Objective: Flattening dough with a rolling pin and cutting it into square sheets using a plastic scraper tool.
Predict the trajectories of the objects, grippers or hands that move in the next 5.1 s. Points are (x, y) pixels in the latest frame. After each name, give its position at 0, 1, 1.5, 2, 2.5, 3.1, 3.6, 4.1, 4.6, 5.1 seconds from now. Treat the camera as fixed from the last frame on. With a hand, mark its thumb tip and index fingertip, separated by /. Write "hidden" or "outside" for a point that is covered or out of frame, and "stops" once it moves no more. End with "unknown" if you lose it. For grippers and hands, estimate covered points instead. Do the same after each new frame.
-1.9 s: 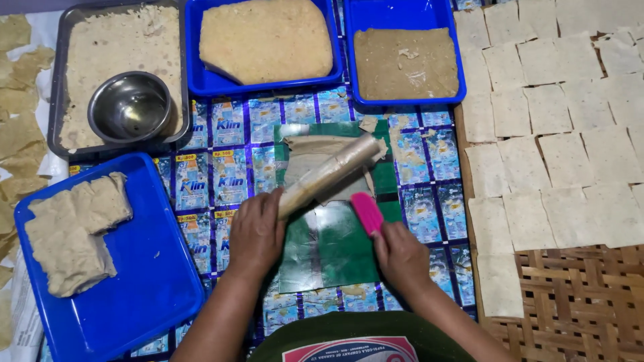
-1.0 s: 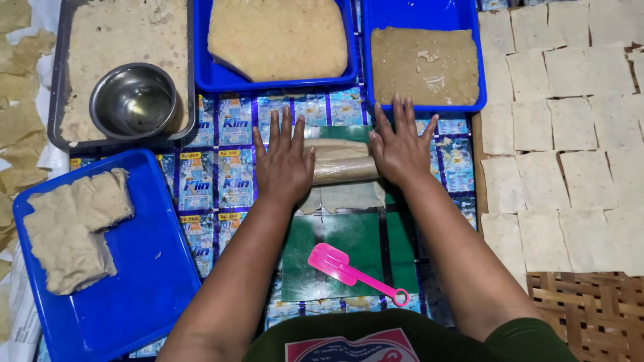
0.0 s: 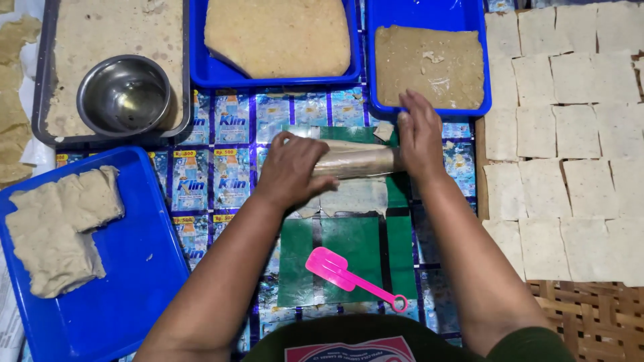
plastic-wrapped rolling pin: (348, 163) (367, 160) (379, 181) (246, 163) (233, 170) stops
pink plastic scraper: (352, 279) (352, 279) (356, 275) (358, 257) (445, 204) (418, 198) (375, 201) (425, 188) (444, 170) (409, 165)
left hand: (341, 185)/(325, 149) (359, 120)/(346, 94) (346, 198)/(342, 170) (250, 200)/(224, 179) (236, 228)/(235, 212) stops
right hand: (401, 117)/(400, 96) (396, 133)/(412, 106) (334, 284)/(328, 258) (342, 253)/(333, 243) (423, 206)/(417, 201) (399, 208)/(392, 201) (356, 206)/(352, 204) (401, 189)/(398, 187) (420, 173)/(417, 174) (383, 171)/(384, 171)

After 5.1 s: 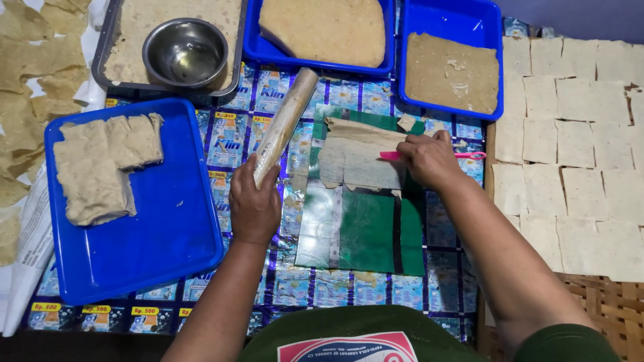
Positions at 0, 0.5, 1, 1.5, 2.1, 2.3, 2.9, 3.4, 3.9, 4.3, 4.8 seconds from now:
pink plastic scraper: (429, 156) (387, 151) (400, 225) (404, 200) (361, 235) (348, 227) (356, 179) (433, 234) (444, 161) (417, 180) (386, 230)
right hand: (405, 158)/(406, 159) (362, 152)/(364, 151) (392, 212)/(401, 216) (399, 182)/(408, 186) (354, 216)/(362, 219) (347, 206)/(354, 209) (349, 164)/(358, 165) (412, 219)/(406, 207) (422, 151)/(422, 150) (406, 175)/(409, 167) (387, 213)/(383, 218)

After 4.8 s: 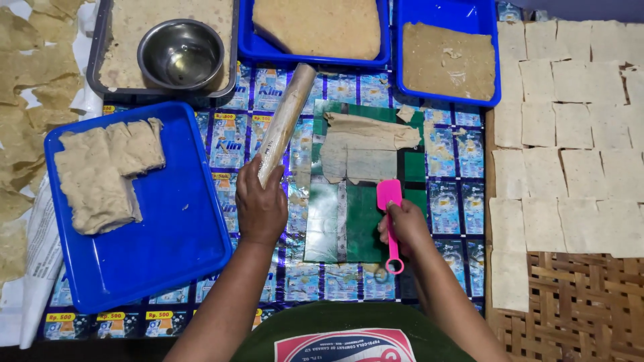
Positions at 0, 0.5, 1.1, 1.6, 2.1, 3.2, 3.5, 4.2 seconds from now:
plastic-wrapped rolling pin: (284, 125) (285, 126) (285, 128) (279, 127) (279, 128) (284, 138) stops
pink plastic scraper: (391, 221) (357, 216) (396, 152) (417, 189) (424, 193) (408, 195) (409, 193) (403, 188)
left hand: (276, 185)/(283, 169) (276, 187)/(283, 170) (276, 188)/(283, 172) (276, 189)/(279, 172) (279, 189)/(279, 169) (315, 184)/(319, 162) (340, 177)/(345, 156) (374, 156)/(370, 162)
right hand: (391, 204)/(387, 209) (355, 200)/(349, 200) (395, 158)/(395, 137) (415, 195)/(411, 202) (418, 208)/(436, 190) (405, 201)/(421, 181) (410, 198)/(424, 181) (401, 212)/(403, 180)

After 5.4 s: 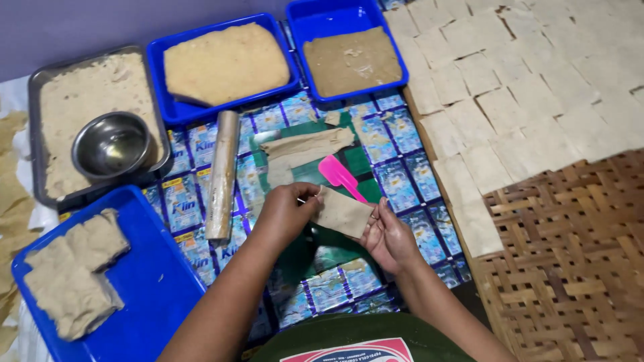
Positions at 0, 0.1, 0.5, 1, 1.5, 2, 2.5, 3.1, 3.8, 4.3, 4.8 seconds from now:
pink plastic scraper: (347, 184) (347, 184) (347, 184) (347, 184) (347, 184) (347, 184) (347, 184) (365, 191) (343, 160) (374, 181) (350, 154)
cut rectangular dough sheet: (343, 213) (366, 220) (475, 235) (511, 230) (513, 232) (506, 226) stops
left hand: (318, 203)/(321, 197) (341, 208)/(345, 202) (461, 210)/(463, 204) (504, 203)/(508, 200) (506, 207)/(504, 198) (508, 197)/(505, 191) (327, 224)/(326, 209) (268, 231)/(257, 218) (242, 220)/(216, 207) stops
right hand: (386, 207)/(366, 209) (408, 214)/(386, 213) (513, 251)/(496, 240) (549, 248)/(541, 244) (550, 255)/(542, 245) (565, 295)/(547, 277) (398, 239)/(388, 221) (370, 197)/(370, 191) (347, 169)/(347, 154) (371, 177)/(370, 182) (350, 154)/(349, 158)

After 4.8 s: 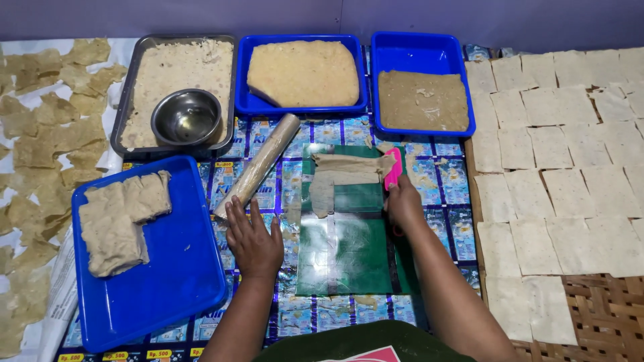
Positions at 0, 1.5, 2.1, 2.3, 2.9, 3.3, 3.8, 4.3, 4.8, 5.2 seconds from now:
pink plastic scraper: (393, 185) (358, 189) (381, 192) (372, 225) (375, 187) (363, 160) (347, 149) (320, 208) (365, 188) (376, 181)
right hand: (393, 185)/(391, 189) (361, 188)/(352, 190) (384, 191)/(370, 188) (359, 225)/(355, 223) (373, 189)/(375, 187) (362, 172)/(356, 161) (345, 158)/(343, 154) (322, 215)/(324, 207) (363, 191)/(368, 191) (383, 195)/(373, 172)

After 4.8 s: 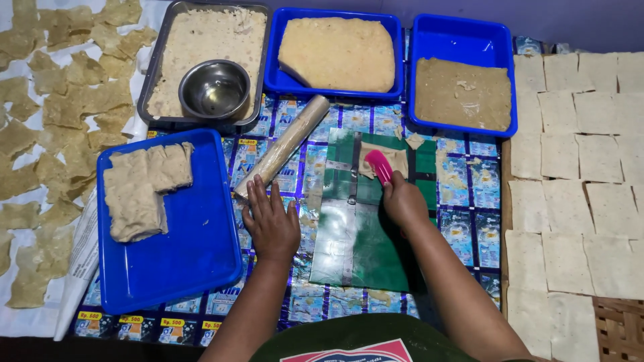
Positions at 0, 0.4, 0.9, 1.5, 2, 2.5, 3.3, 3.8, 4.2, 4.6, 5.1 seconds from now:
plastic-wrapped rolling pin: (282, 148) (282, 148) (282, 148) (282, 148) (342, 157) (376, 161) (379, 163) (382, 174) (377, 174) (377, 187) (376, 213)
pink plastic scraper: (389, 183) (402, 177) (415, 195) (459, 206) hidden hidden (460, 240) stops
left hand: (292, 202)/(274, 184) (292, 205)/(274, 186) (292, 203)/(275, 184) (286, 200)/(276, 176) (314, 185)/(312, 157) (361, 142)/(344, 143) (355, 136)/(348, 145) (356, 127)/(345, 130) (349, 137)/(345, 119) (348, 165)/(345, 144) (345, 220)/(346, 192)
right hand: (387, 186)/(392, 186) (409, 192)/(401, 167) (418, 201)/(420, 185) (466, 228)/(472, 197) (459, 195)/(457, 185) (402, 146)/(413, 151) (410, 153)/(414, 159) (415, 132)/(428, 126) (408, 150)/(408, 123) (406, 174)/(406, 148) (403, 227)/(407, 199)

